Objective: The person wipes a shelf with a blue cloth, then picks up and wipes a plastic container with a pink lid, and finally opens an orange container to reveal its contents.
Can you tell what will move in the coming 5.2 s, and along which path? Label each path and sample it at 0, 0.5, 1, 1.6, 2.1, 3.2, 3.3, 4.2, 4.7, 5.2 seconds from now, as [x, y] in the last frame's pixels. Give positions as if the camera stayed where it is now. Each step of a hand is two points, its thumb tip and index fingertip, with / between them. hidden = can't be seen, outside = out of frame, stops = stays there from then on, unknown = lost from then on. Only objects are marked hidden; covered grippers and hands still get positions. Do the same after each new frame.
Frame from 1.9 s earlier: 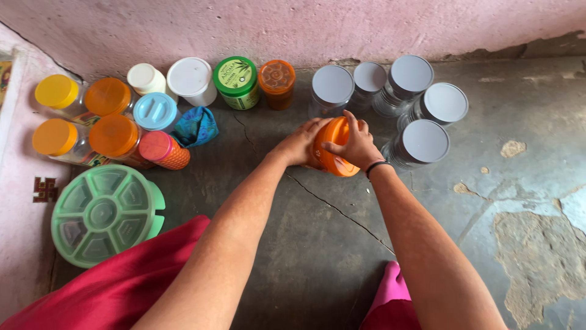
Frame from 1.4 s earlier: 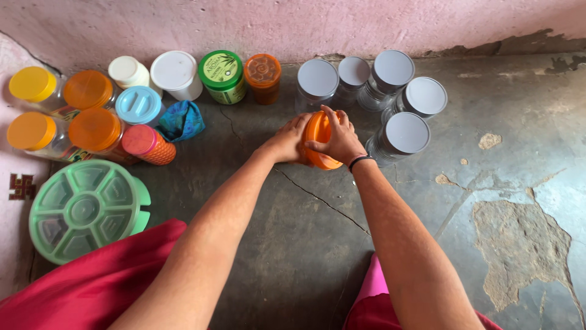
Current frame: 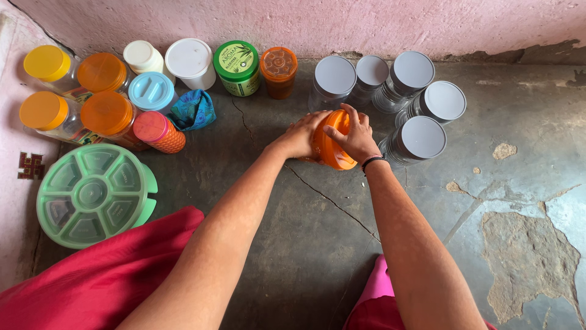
orange patterned plastic container: [325, 143] [328, 138] [323, 135] [326, 140] [320, 132] [305, 131] stops
round orange lid: [339, 140] [335, 134] [332, 133] [336, 137] [347, 127] [350, 142] [350, 141] [356, 144] stops
small bag of orange-yellow lentils: hidden hidden hidden hidden [319, 128] [319, 130] [316, 119] [254, 117] stops
clear bag of pale grains: hidden hidden hidden hidden hidden hidden [313, 139] [313, 139] [309, 124] [303, 124]
left hand: [324, 167]/[330, 110] [325, 165]/[320, 104] [322, 166]/[313, 108] [323, 170]/[321, 109] [322, 163]/[314, 106] [315, 115]/[317, 114] [311, 99]/[313, 96] [294, 110]/[301, 103] [315, 137]/[315, 132] [316, 112]/[318, 100]
right hand: [325, 131]/[344, 106] [312, 135]/[338, 98] [315, 140]/[320, 102] [317, 127]/[341, 102] [330, 149]/[338, 103] [355, 140]/[356, 135] [354, 137]/[355, 132] [323, 122]/[321, 116] [329, 126]/[332, 111] [342, 113]/[339, 111]

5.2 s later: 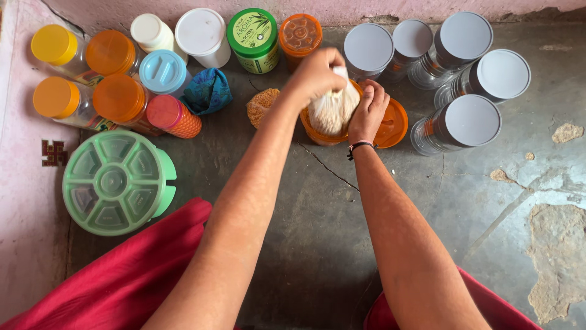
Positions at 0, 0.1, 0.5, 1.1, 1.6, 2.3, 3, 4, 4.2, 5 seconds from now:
orange patterned plastic container: [328, 119] [328, 119] [328, 119] [328, 119] [328, 119] [328, 119] [328, 115] [306, 134] [301, 117] [312, 213]
clear bag of pale grains: [332, 107] [333, 88] [277, 86] [273, 108] [273, 108] [273, 108] [273, 108] [273, 108] [273, 108] hidden
whitish bag of brown food: hidden hidden [331, 115] [331, 115] [329, 110] [328, 61] [256, 101] [231, 113] stops
blue cloth: [208, 92] [208, 92] [208, 92] [208, 92] [208, 92] [208, 92] [208, 92] [213, 95] [208, 92] [282, 76]
left hand: [342, 87]/[344, 71] [336, 60]/[338, 45] [282, 59]/[277, 50] [317, 78]/[322, 68] [342, 120]/[341, 118] [299, 18]/[311, 13] [272, 97]/[268, 84] [216, 110]/[202, 79] [214, 101]/[204, 93] [291, 44]/[285, 31]
right hand: [371, 86]/[368, 83] [372, 87]/[368, 84] [368, 92]/[365, 86] [368, 91]/[364, 85] [362, 89]/[358, 88] [362, 89]/[357, 88] [358, 94]/[357, 88] [351, 120]/[340, 124] [348, 92]/[342, 99] [327, 81]/[310, 80]

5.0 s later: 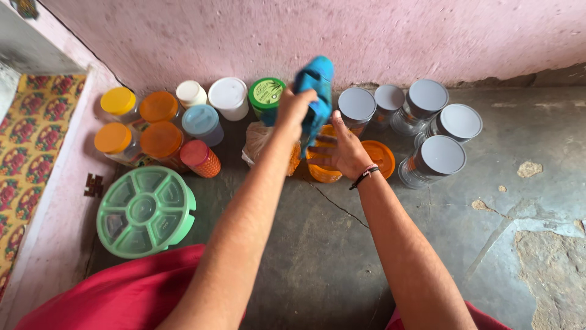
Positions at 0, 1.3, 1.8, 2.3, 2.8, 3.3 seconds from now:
blue cloth: [313, 96] [321, 35] [337, 45] [329, 14] [321, 31] [335, 62]
left hand: [314, 96]/[310, 89] [310, 18]/[310, 31] [322, 10]/[337, 33] outside/[356, 28] [330, 37]/[339, 28] [337, 45]/[347, 38]
right hand: [338, 117]/[326, 119] [329, 45]/[360, 24] [342, 45]/[348, 36] [336, 55]/[339, 36] [331, 73]/[324, 57] [362, 45]/[371, 7]

